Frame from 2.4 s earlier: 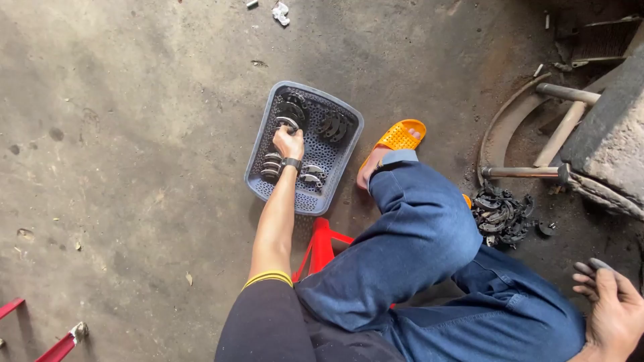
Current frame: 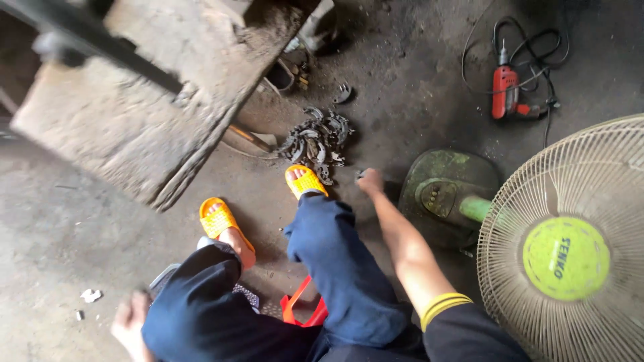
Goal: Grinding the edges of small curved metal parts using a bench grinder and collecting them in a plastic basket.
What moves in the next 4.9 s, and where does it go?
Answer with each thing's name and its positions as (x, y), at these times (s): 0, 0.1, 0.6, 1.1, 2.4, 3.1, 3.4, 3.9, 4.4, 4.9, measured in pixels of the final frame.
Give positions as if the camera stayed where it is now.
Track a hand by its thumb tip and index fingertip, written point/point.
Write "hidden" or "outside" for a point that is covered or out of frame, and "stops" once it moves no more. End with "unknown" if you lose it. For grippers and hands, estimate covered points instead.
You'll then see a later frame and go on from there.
curved metal brake shoe: (359, 175) (365, 178) (255, 192) (182, 117) (155, 110) (151, 112) (156, 112) (152, 116) (134, 135) (147, 116)
left hand: (123, 293)/(134, 309) (99, 285)/(105, 284) (247, 207)/(237, 180) (177, 144)/(165, 136) (152, 117)/(146, 115) (147, 125)/(144, 123) (151, 122)/(148, 119) (148, 127)/(141, 121) (126, 153)/(113, 147) (152, 136)/(156, 138)
right hand: (362, 179)/(362, 181) (362, 170)/(364, 172) (267, 172)/(264, 172) (194, 113)/(197, 108) (180, 97)/(184, 91) (163, 97)/(169, 93) (172, 95)/(177, 91) (170, 99)/(173, 98) (143, 131)/(143, 123) (160, 99)/(164, 97)

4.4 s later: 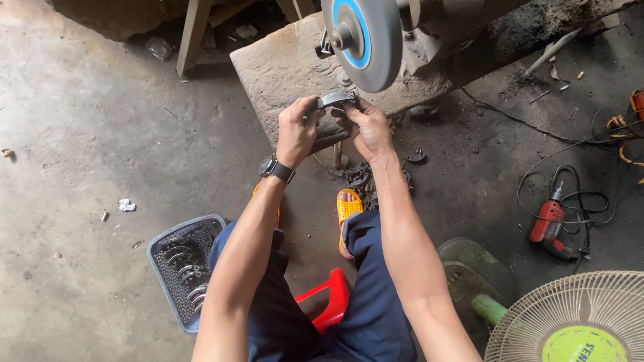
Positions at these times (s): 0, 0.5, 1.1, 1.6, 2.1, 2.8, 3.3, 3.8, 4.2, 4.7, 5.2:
curved metal brake shoe: (337, 100) (352, 92) (346, 92) (366, 92) (369, 93) (347, 93) (349, 86) (345, 90) (358, 91) (336, 95) (344, 91)
left hand: (324, 107)/(321, 99) (348, 106)/(349, 109) (340, 109)/(342, 103) (360, 93)/(359, 87) (363, 91)/(361, 85) (339, 103)/(336, 94) (347, 93)/(343, 87) (340, 101)/(337, 104) (355, 98)/(354, 97) (327, 110)/(324, 103) (339, 111)/(340, 101)
right hand: (345, 100)/(345, 96) (367, 88)/(367, 88) (359, 90)/(358, 91) (384, 87)/(383, 88) (386, 88)/(385, 87) (361, 93)/(360, 91) (367, 87)/(366, 88) (358, 88)/(358, 89) (374, 87)/(374, 86) (347, 95)/(346, 93) (355, 89)/(353, 91)

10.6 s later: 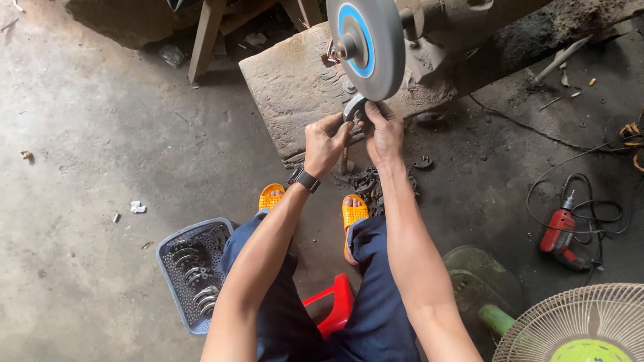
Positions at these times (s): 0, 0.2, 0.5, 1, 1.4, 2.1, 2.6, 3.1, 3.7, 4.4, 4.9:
curved metal brake shoe: (354, 106) (361, 102) (367, 102) (348, 103) (364, 101) (370, 101) (349, 101) (362, 101) (355, 102) (346, 96) (348, 95)
left hand: (353, 122)/(352, 113) (358, 110)/(357, 101) (367, 108)/(363, 99) (335, 117)/(333, 108) (361, 106)/(360, 104) (368, 100)/(367, 96) (343, 113)/(341, 108) (361, 107)/(360, 104) (349, 111)/(350, 107) (339, 107)/(339, 102) (341, 105)/(341, 100)
right hand: (370, 100)/(371, 101) (381, 99)/(379, 101) (389, 95)/(388, 96) (358, 103)/(359, 103) (384, 94)/(383, 95) (393, 94)/(390, 96) (366, 99)/(364, 101) (382, 94)/(379, 97) (371, 97)/(369, 97) (360, 97)/(359, 96) (362, 96)/(361, 95)

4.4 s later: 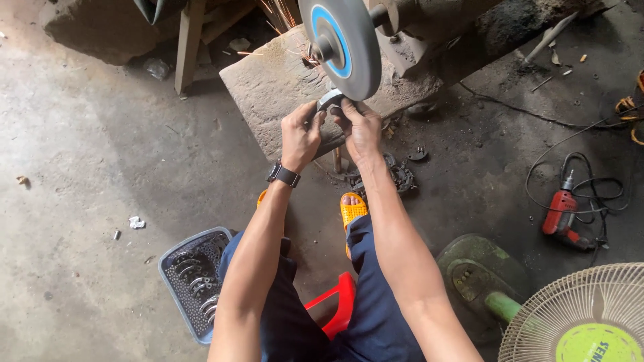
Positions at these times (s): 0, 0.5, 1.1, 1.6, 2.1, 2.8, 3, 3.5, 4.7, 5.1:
curved metal brake shoe: (330, 99) (332, 97) (333, 102) (333, 100) (344, 104) (348, 107) (343, 110) (337, 111) (334, 110) (344, 166)
left hand: (324, 110)/(324, 105) (326, 108)/(325, 103) (324, 119)/(326, 114) (325, 114)/(327, 111) (331, 113)/(332, 107) (341, 116)/(344, 114) (338, 123)/(342, 120) (324, 126)/(322, 115) (320, 127)/(317, 117) (342, 194)/(339, 175)
right hand: (344, 98)/(344, 97) (347, 97)/(346, 95) (345, 100)/(345, 99) (348, 98)/(347, 97) (356, 108)/(356, 106) (363, 105)/(362, 106) (354, 104)/(354, 104) (347, 113)/(348, 108) (344, 110)/(345, 106) (351, 154)/(347, 154)

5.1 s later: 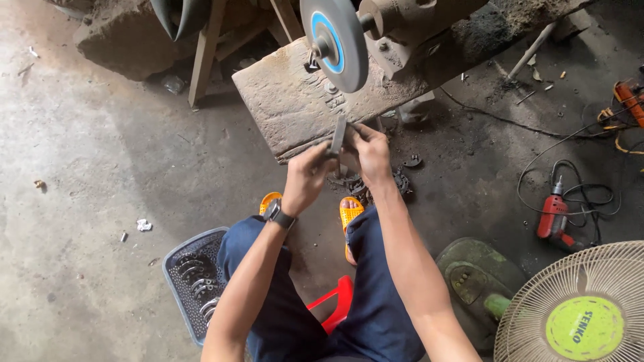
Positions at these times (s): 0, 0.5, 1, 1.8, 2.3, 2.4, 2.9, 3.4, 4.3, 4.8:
curved metal brake shoe: (338, 136) (322, 210) (328, 156) (334, 97) (329, 125) (321, 135) (167, 235) (206, 258) hidden hidden
left hand: (336, 160)/(334, 141) (322, 238)/(321, 217) (318, 173)/(324, 163) (334, 111)/(333, 104) (330, 145)/(328, 130) (321, 152)/(321, 138) (181, 244)/(174, 239) (217, 257)/(215, 261) (220, 241)/(219, 243) (227, 250)/(219, 247)
right hand: (344, 127)/(340, 128) (328, 199)/(325, 195) (341, 151)/(334, 149) (345, 90)/(345, 92) (330, 113)/(325, 116) (326, 127)/(322, 130) (330, 182)/(326, 178) (309, 189)/(307, 185) (321, 180)/(321, 176) (399, 174)/(402, 175)

